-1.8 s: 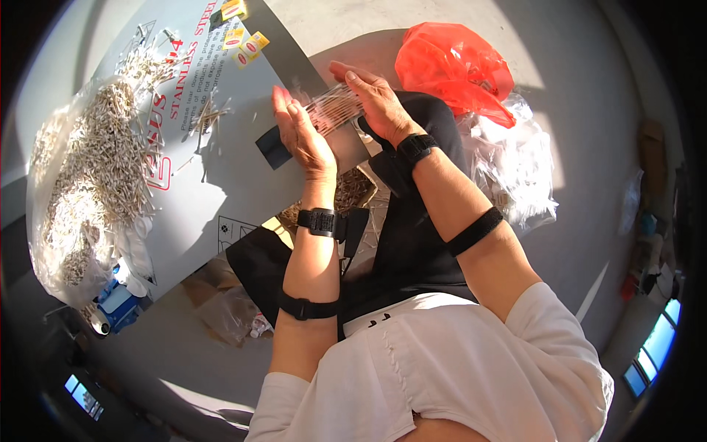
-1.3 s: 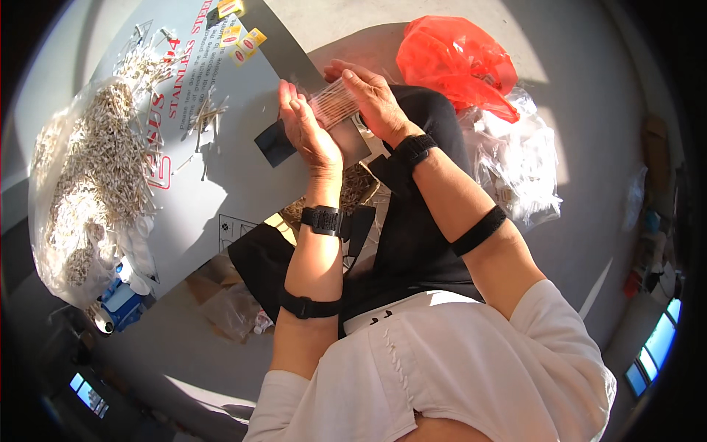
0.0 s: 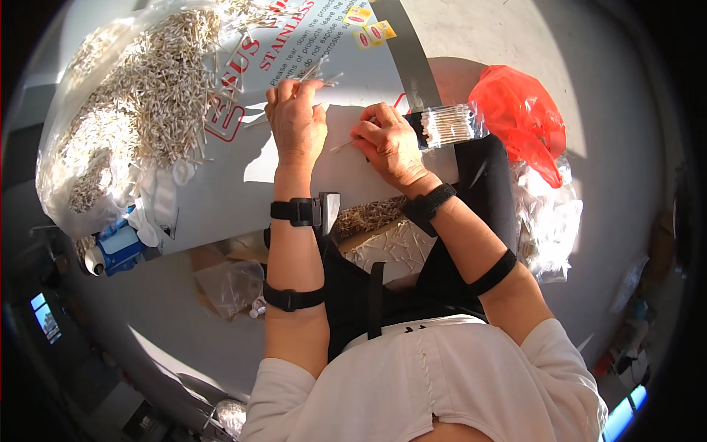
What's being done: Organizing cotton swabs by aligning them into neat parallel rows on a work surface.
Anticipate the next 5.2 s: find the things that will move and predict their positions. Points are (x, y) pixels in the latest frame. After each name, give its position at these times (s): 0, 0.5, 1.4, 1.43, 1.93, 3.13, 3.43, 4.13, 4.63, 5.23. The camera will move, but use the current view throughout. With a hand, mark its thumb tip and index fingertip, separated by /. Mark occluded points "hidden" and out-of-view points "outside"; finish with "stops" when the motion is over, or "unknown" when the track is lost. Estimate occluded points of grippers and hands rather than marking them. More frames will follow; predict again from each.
row of cotton swabs: (313, 75) (311, 89) (328, 121) (328, 121) (333, 122) (351, 141) stops
left hand: (321, 107)/(319, 87) (339, 125)/(336, 119) (290, 100)/(285, 94) (291, 99)/(286, 94) (301, 98)/(301, 100) (331, 146)/(299, 122) (334, 147)/(317, 125) (330, 150)/(336, 136) (336, 146)/(336, 140) (327, 136)/(327, 122)
right hand: (358, 145)/(356, 134) (362, 148)/(365, 143) (360, 150)/(362, 146) (360, 150)/(362, 146) (361, 148)/(364, 146) (375, 123)/(372, 101) (376, 126)/(372, 108) (384, 129)/(380, 122) (365, 126)/(365, 125) (370, 119)/(367, 115)

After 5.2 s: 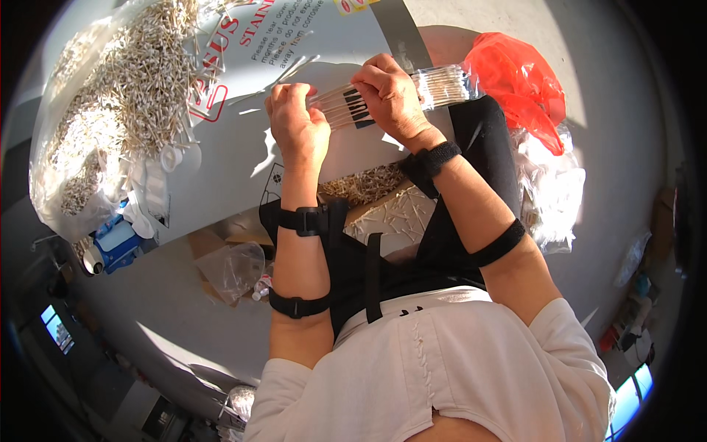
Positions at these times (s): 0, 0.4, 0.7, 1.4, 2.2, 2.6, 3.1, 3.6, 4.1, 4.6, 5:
left hand: (314, 106)/(312, 91) (311, 91)/(296, 73) (332, 123)/(322, 90) (302, 92)/(287, 71) (249, 96)/(249, 91) (319, 79)/(316, 66) (332, 84)/(310, 58) (358, 118)/(331, 78) (353, 101)/(341, 68) (338, 105)/(322, 70) (279, 96)/(261, 79)
right hand: (358, 85)/(354, 81) (362, 77)/(355, 62) (373, 119)/(366, 111) (373, 110)/(375, 105) (370, 108)/(373, 102) (376, 93)/(375, 86) (365, 67)/(355, 50) (373, 70)/(362, 57) (382, 76)/(373, 61) (394, 71)/(380, 63) (384, 73)/(372, 62)

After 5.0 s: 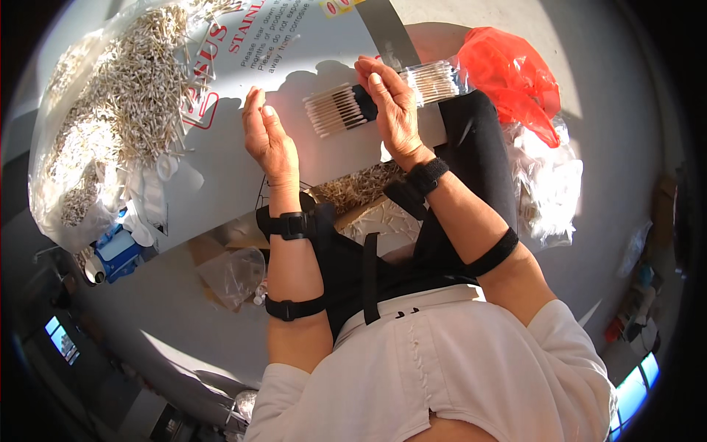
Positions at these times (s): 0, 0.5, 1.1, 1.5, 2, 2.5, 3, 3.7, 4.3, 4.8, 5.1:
left hand: (267, 103)/(250, 87) (294, 102)/(282, 79) (370, 139)/(327, 90) (370, 137)/(326, 91) (371, 135)/(327, 90) (373, 135)/(327, 90) (372, 135)/(327, 91) (372, 136)/(328, 91) (372, 135)/(327, 91) (368, 135)/(327, 92) (327, 111)/(293, 87)
right hand: (370, 74)/(358, 63) (360, 75)/(349, 60) (367, 110)/(368, 110) (367, 113)/(367, 111) (367, 113)/(366, 110) (364, 103)/(360, 100) (364, 99)/(358, 91) (310, 42)/(309, 32) (322, 47)/(324, 42) (339, 78)/(342, 77) (364, 79)/(354, 64)

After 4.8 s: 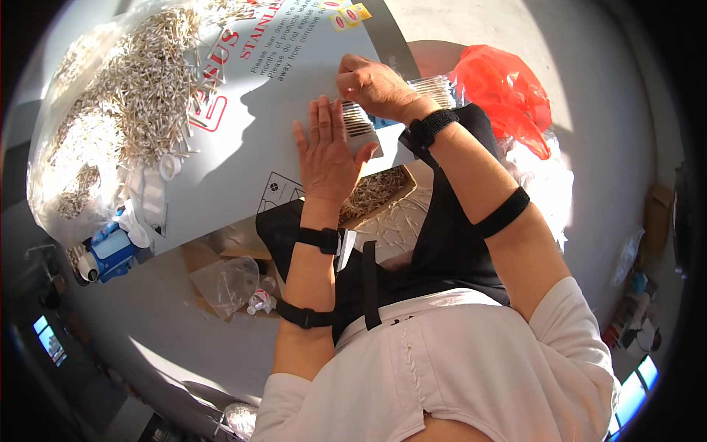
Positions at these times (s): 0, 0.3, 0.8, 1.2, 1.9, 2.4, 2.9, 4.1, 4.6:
row of cotton swabs: (351, 119) (345, 122) (364, 113) (372, 112) (383, 108) (401, 104) (397, 102) (430, 95) (430, 95)
left hand: (372, 145)/(336, 101) (336, 119)/(305, 94) (347, 104)/(332, 84) (354, 106)/(329, 79) (395, 132)/(367, 92) (411, 127)/(386, 86) (382, 93)/(352, 68) (185, 105)/(186, 102) (176, 72)/(156, 88)
right hand: (347, 89)/(350, 88) (372, 91)/(362, 77) (380, 88)/(373, 73) (388, 89)/(382, 66) (414, 100)/(409, 67) (420, 103)/(409, 75) (449, 73)/(444, 57) (365, 128)/(365, 123) (364, 133)/(363, 128)

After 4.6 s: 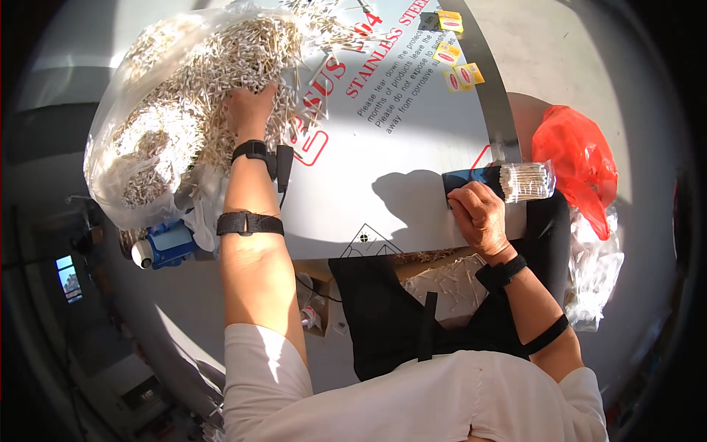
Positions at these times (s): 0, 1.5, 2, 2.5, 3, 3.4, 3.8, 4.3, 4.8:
handful of loose cotton swabs: (252, 88) (367, 129) stops
small bunch of cotton swabs: hidden hidden hidden (395, 180) (410, 186) (406, 192) (406, 192) (402, 194) (399, 198)
left hand: (265, 86)/(241, 97) (349, 175)/(346, 152) (375, 169)/(365, 148) (369, 185)/(357, 162) (392, 188)/(390, 183) (348, 163)/(344, 157) (364, 170)/(359, 165) (367, 187)/(363, 186) (347, 149)/(348, 132)
right hand: (455, 201)/(456, 198) (407, 122)/(417, 113) (439, 143)/(444, 148) (460, 226)/(467, 226) (423, 190)/(423, 170) (446, 195)/(442, 182) (447, 193)/(445, 184) (426, 206)/(424, 181) (420, 199)/(420, 188)

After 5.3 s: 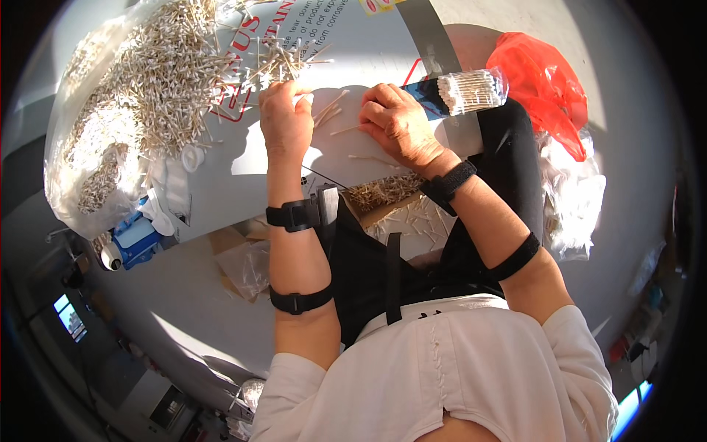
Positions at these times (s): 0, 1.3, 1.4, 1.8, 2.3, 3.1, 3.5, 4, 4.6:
small bunch of cotton swabs: (334, 115) (358, 110) (356, 111) (356, 113) (357, 108) (361, 114) (364, 111) (360, 109) (359, 108)
left hand: (313, 102)/(310, 93) (348, 116)/(347, 103) (336, 120)/(334, 101) (336, 140)/(320, 109) (349, 117)/(315, 91) (301, 63)/(283, 74) (334, 98)/(331, 97) (292, 52)/(288, 47) (331, 83)/(328, 78)
right hand: (367, 130)/(369, 120) (384, 135)/(388, 118) (383, 150)/(386, 133) (392, 124)/(390, 108) (381, 90)/(373, 79) (390, 107)/(390, 87) stops

